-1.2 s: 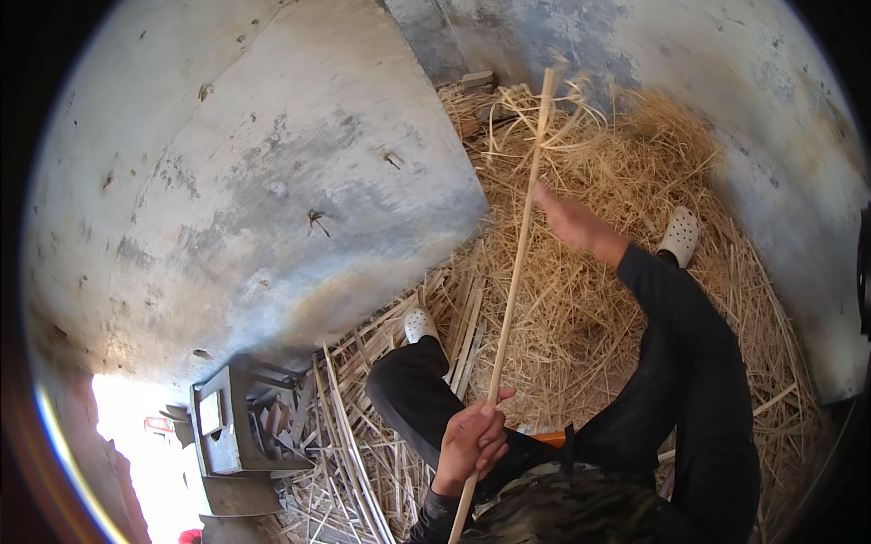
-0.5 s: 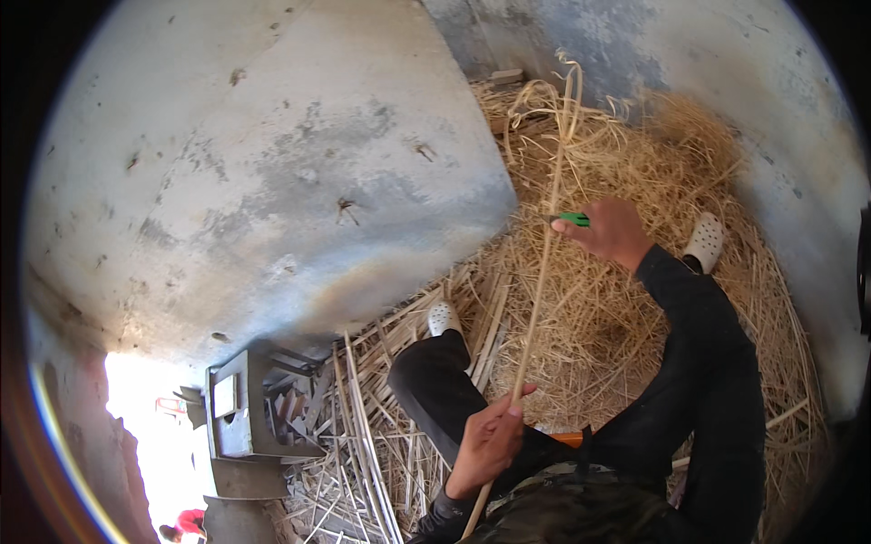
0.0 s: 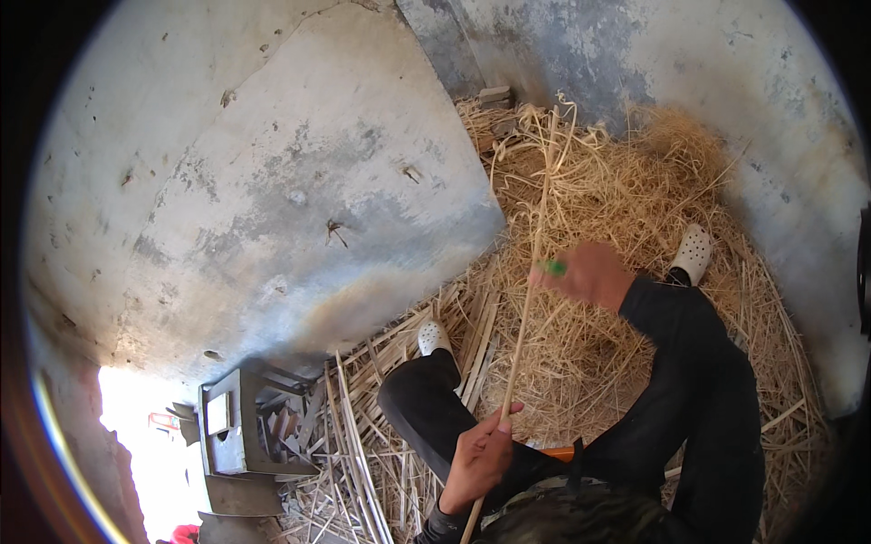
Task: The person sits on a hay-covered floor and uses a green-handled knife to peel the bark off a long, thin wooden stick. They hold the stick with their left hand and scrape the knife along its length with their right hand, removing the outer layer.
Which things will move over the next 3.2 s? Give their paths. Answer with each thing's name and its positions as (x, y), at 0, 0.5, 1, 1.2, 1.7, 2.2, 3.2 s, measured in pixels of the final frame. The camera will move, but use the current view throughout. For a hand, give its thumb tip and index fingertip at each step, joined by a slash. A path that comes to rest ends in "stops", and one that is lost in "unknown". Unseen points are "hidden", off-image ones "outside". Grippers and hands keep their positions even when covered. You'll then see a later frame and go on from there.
long thin wooden stick: (525, 313) (550, 324) (503, 316) stops
green-handled knife: (553, 268) (586, 200) (527, 321) (527, 311) (529, 272) (521, 305) (516, 335)
left hand: (508, 423)/(518, 406) (520, 441)/(532, 426) (482, 412)/(508, 400) (485, 412)/(509, 400) (497, 414)/(517, 399) (484, 414)/(504, 400) (486, 417)/(508, 402)
right hand: (540, 282)/(583, 281) (568, 207)/(606, 223) (514, 325)/(559, 315) (515, 329)/(560, 321) (523, 274)/(561, 276) (505, 338)/(551, 320) (512, 333)/(555, 321)

